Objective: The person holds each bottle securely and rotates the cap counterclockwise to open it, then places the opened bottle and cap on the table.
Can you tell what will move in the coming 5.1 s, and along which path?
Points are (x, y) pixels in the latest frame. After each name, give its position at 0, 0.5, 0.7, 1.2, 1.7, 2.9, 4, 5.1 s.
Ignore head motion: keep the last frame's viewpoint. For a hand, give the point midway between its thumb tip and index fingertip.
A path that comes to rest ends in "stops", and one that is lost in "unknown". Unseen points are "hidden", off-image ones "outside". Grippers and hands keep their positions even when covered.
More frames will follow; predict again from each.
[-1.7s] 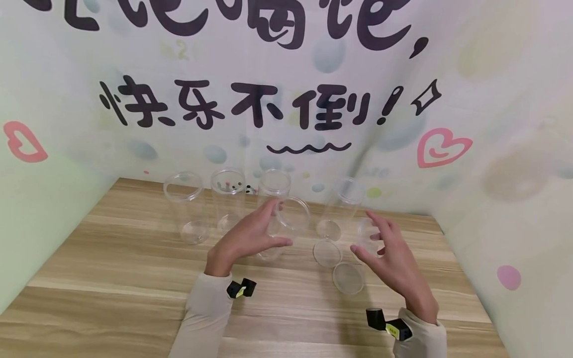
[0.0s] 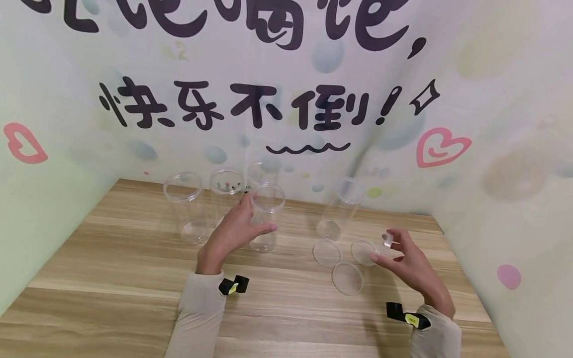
round clear plastic lid: (384, 247) (387, 253) (388, 256) (392, 260) (391, 261) (389, 264) (386, 264) (379, 263)
left hand: (266, 207) (264, 208) (265, 209) (266, 211) (252, 208) (324, 215) (336, 203) (333, 195)
right hand: (378, 243) (383, 250) (386, 254) (391, 254) (387, 256) (386, 260) (383, 264) (377, 266)

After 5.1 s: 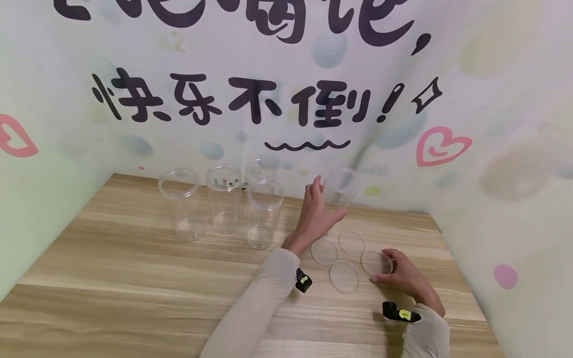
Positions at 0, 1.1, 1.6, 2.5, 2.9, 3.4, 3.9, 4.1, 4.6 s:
clear plastic cup: (334, 201) (325, 218) (321, 220) (333, 232) (333, 236) (336, 238) (334, 243) stops
round clear plastic lid: (343, 183) (335, 200) (330, 202) (352, 222) (356, 227) (360, 229) (356, 233) (355, 234) (353, 237)
left hand: (332, 193) (325, 217) (322, 219) (332, 234) (336, 236) (342, 238) (339, 243) (338, 245) (337, 249)
right hand: (375, 266) (373, 266) (375, 262) (377, 222) (355, 227) (352, 223) (348, 229) (346, 230) (346, 234)

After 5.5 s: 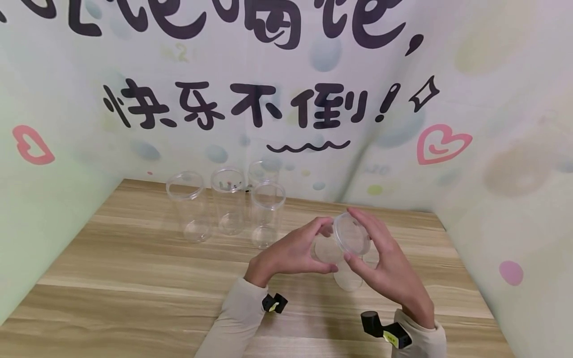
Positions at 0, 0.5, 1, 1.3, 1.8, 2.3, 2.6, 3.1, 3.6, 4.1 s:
round clear plastic lid: (352, 235) (351, 230) (353, 233) (355, 236) (356, 241) (357, 242) (357, 240) (355, 242) (355, 246) (351, 241)
left hand: (336, 245) (334, 240) (335, 240) (335, 242) (335, 248) (336, 249) (339, 250) (338, 252) (337, 258) (335, 250)
right hand: (345, 232) (352, 221) (350, 229) (350, 230) (348, 237) (349, 237) (349, 237) (350, 242) (351, 248) (348, 240)

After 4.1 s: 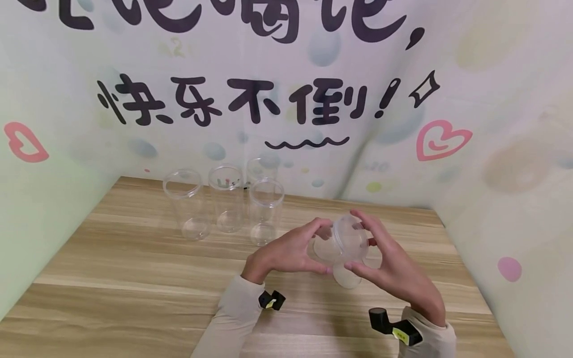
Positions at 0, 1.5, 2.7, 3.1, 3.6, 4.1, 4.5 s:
clear plastic cup: (329, 246) (332, 241) (330, 240) (327, 234) (324, 228) (319, 224) (314, 222)
round clear plastic lid: (350, 239) (355, 235) (358, 235) (364, 232) (373, 233) (377, 231) (379, 231)
left hand: (334, 248) (335, 240) (333, 242) (331, 235) (329, 227) (321, 219) (314, 216)
right hand: (347, 238) (349, 228) (351, 231) (357, 228) (365, 229) (372, 226) (374, 226)

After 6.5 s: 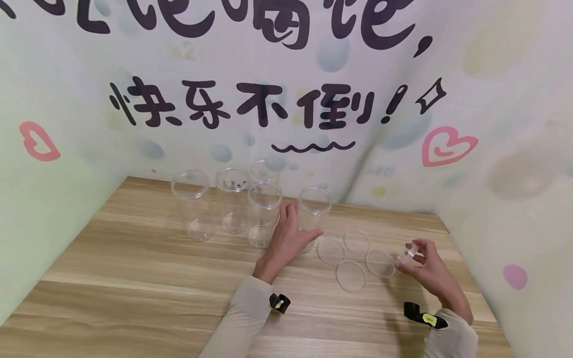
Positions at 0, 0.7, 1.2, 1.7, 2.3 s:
round clear plastic lid: (381, 264) (381, 264) (372, 265) (364, 266) (360, 268)
round clear plastic lid: (406, 256) (409, 263) (403, 267) (394, 264) (387, 266)
right hand: (403, 253) (409, 261) (398, 262) (391, 263) (385, 267)

